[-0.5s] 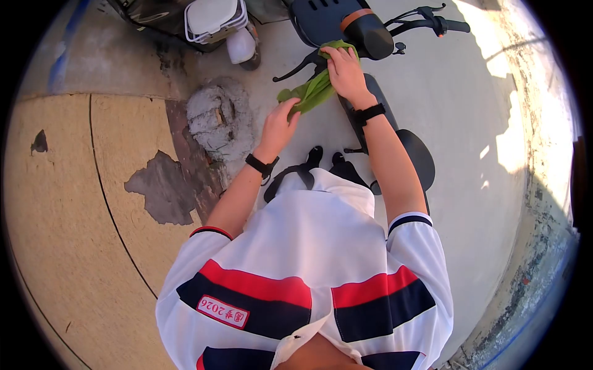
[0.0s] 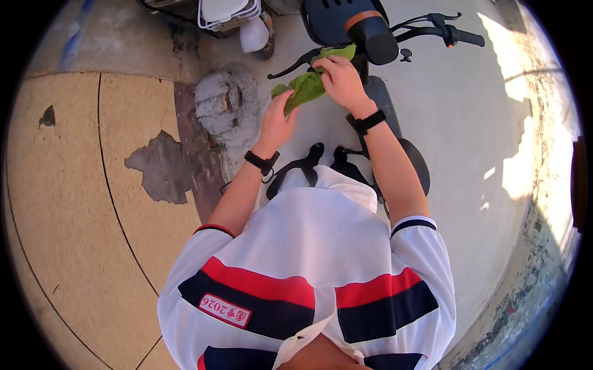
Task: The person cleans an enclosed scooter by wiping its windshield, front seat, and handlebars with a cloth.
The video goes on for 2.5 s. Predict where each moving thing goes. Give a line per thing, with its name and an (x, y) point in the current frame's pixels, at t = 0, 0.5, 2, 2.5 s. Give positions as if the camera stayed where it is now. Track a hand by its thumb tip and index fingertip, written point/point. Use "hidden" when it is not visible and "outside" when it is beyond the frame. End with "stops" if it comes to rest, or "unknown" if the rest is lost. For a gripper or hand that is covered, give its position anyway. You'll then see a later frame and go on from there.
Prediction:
green cloth: (307, 86) (306, 88) (316, 75) (297, 98)
left hand: (297, 109)/(292, 91) (298, 107)/(293, 90) (301, 100)/(296, 81) (247, 113)/(243, 108)
right hand: (328, 71)/(318, 64) (320, 64)/(309, 56) (340, 56)/(339, 46) (328, 92)/(324, 84)

